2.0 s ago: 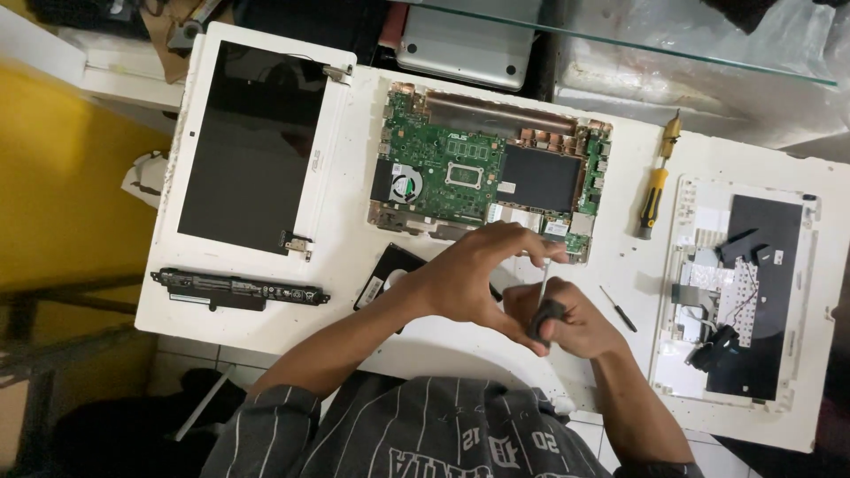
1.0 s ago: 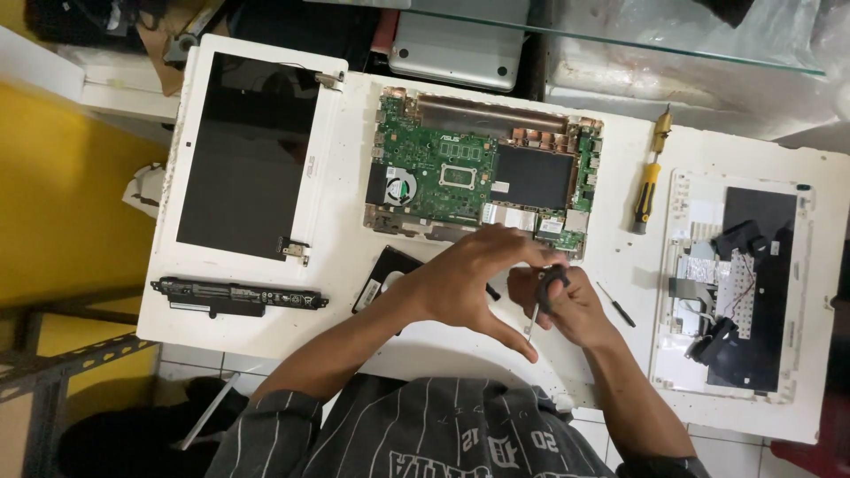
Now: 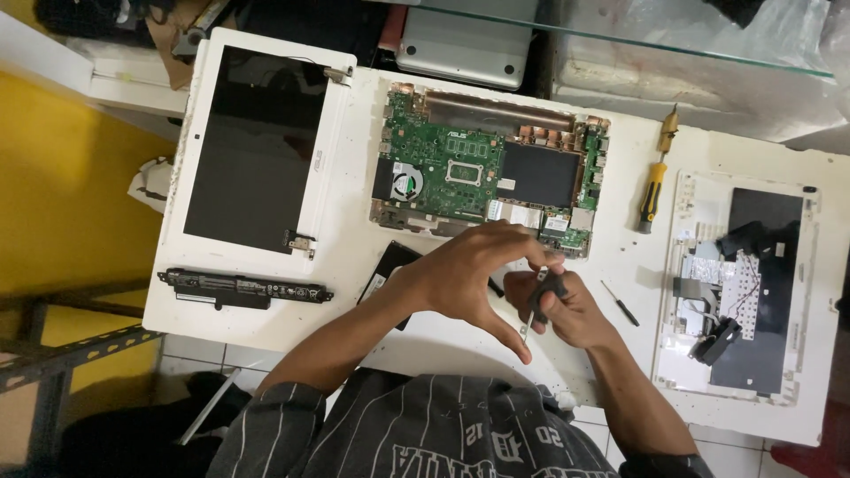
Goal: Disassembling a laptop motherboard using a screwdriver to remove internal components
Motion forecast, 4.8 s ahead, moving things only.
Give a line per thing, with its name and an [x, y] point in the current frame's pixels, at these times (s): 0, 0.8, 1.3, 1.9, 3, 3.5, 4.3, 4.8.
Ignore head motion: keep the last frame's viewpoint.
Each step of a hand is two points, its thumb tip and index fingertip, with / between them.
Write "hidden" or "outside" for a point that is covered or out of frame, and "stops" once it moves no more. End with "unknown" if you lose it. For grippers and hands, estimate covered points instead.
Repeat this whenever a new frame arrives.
thin metal drive bracket: [534, 305] [535, 300] [541, 302] [547, 297] stops
screwdriver with thick black handle: [547, 291] [563, 282] [559, 286] [568, 282] [568, 285] [564, 284] [563, 284] [572, 281]
left hand: [526, 364]/[540, 272] [524, 355]/[576, 255] [527, 356]/[574, 263] [528, 350]/[582, 260] stops
right hand: [533, 294]/[528, 329] [555, 282]/[536, 280] [563, 279]/[531, 299] [580, 273]/[554, 305] [577, 269]/[540, 312] [583, 263]/[541, 312] [581, 267]/[540, 310] [590, 272]/[539, 298]

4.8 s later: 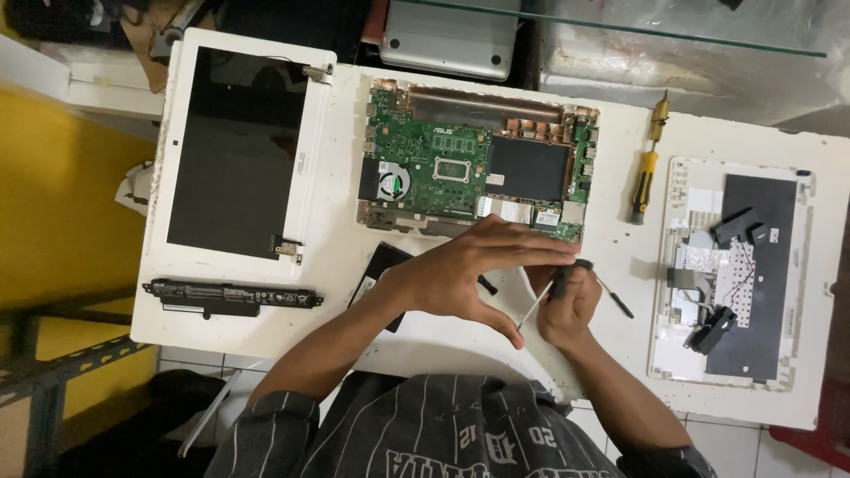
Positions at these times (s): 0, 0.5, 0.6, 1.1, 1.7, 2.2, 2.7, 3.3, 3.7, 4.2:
right hand: [582, 269]/[532, 297] [589, 277]/[552, 277] [589, 284]/[552, 277] [575, 277]/[565, 277] [561, 281]/[551, 281] [571, 270]/[556, 273] [558, 269]/[553, 270] [570, 266]/[558, 270] [567, 272]/[554, 270] [562, 282]/[549, 276]

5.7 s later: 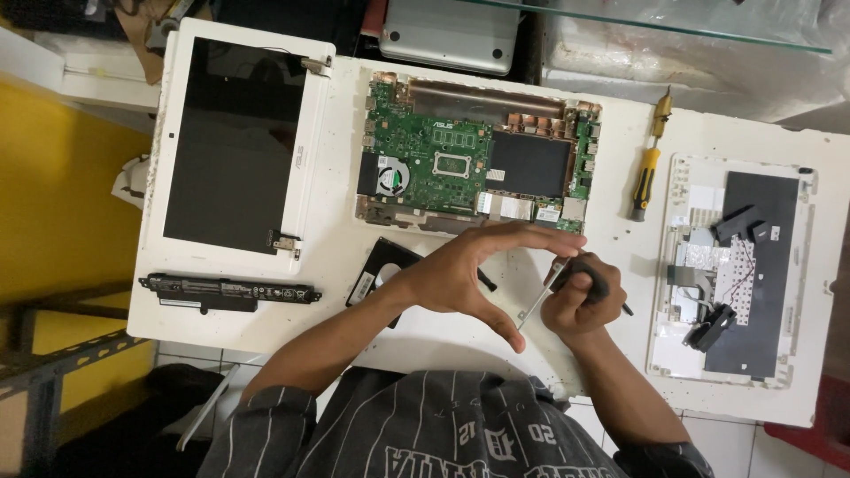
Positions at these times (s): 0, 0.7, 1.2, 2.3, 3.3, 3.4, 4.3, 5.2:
thin metal drive bracket: [539, 296] [543, 295] [542, 293] [531, 278] [541, 279] [542, 277] [531, 266] [522, 268]
screwdriver with thick black handle: [584, 278] [587, 278] [583, 275] [555, 255] [558, 272] [549, 283] [536, 293] [532, 302]
left hand: [524, 356]/[572, 250] [527, 357]/[576, 253] [529, 351]/[574, 248] [523, 319]/[554, 231] [528, 339]/[561, 232] [526, 337]/[558, 230] [527, 326]/[541, 223] [523, 328]/[517, 240]
right hand: [592, 280]/[575, 274] [585, 274]/[560, 270] [581, 264]/[551, 270] [561, 244]/[538, 267] [559, 268]/[534, 283] [551, 277]/[524, 290] [533, 289]/[525, 311] [528, 292]/[537, 327]

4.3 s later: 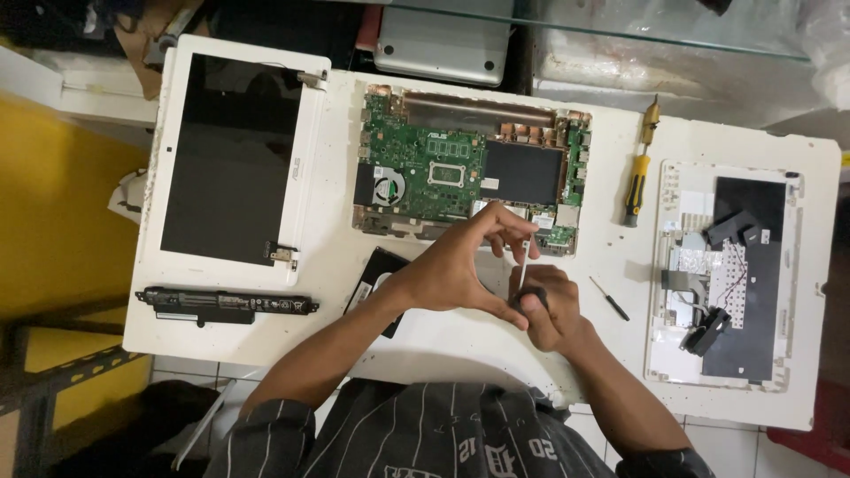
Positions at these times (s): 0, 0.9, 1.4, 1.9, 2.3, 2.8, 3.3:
left hand: [521, 331]/[532, 229] [517, 333]/[508, 246] [520, 340]/[509, 253] stops
right hand: [526, 294]/[519, 317] [521, 297]/[531, 333] [519, 298]/[533, 335] [520, 303]/[534, 339] [518, 297]/[522, 335] [517, 295]/[523, 332] [518, 303]/[530, 340]

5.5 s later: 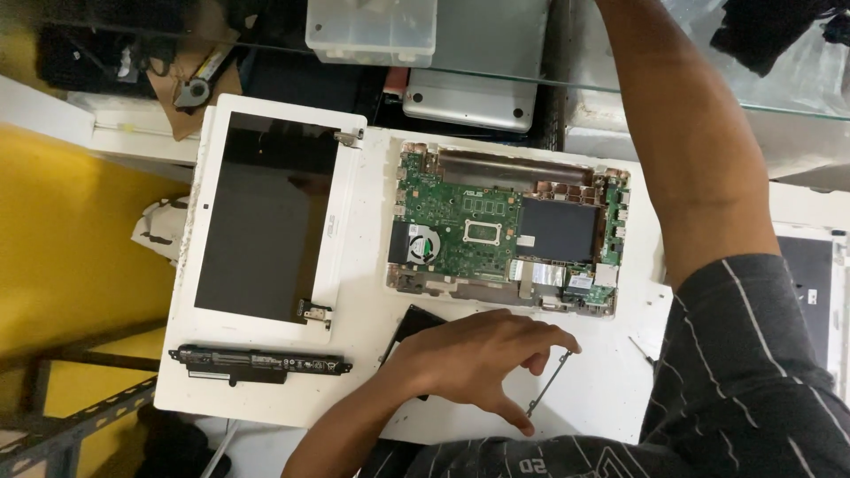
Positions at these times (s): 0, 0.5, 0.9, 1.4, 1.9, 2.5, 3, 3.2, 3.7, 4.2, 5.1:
thin metal drive bracket: [550, 381] [555, 385] [542, 307] [531, 312] [575, 342] [577, 334] [582, 336] [576, 335] [582, 356] [597, 380] [582, 352]
screwdriver with thick black handle: hidden hidden hidden [574, 333] [608, 360] [587, 335] [591, 340] [583, 341] [593, 369] [611, 333] [601, 345]
left hand: [529, 440]/[569, 355] [535, 441]/[577, 357] [549, 365]/[549, 263] [562, 362]/[533, 267] [591, 399]/[585, 298] [567, 369]/[587, 301] [581, 371]/[595, 301] [581, 381]/[594, 300] [591, 416]/[597, 312] [594, 431]/[613, 329] [583, 387]/[610, 318]

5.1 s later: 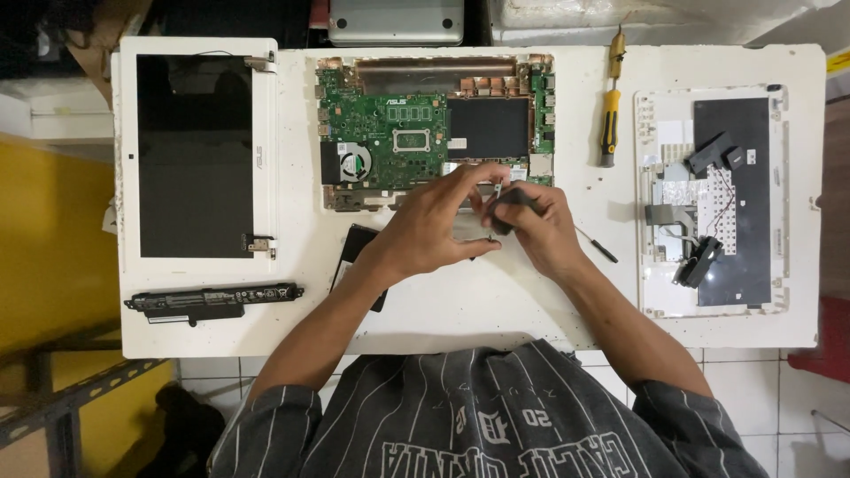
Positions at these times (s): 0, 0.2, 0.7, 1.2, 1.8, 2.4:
screwdriver with thick black handle: [511, 207] [513, 203] [517, 206] [518, 207] [526, 209] [533, 197]
left hand: [499, 250]/[505, 168] [498, 248]/[508, 172] [504, 247]/[516, 176] stops
right hand: [492, 205]/[493, 215] [498, 202]/[495, 214] [505, 205]/[497, 213] [510, 208]/[497, 212] [506, 209]/[499, 211] [500, 197]/[500, 221]

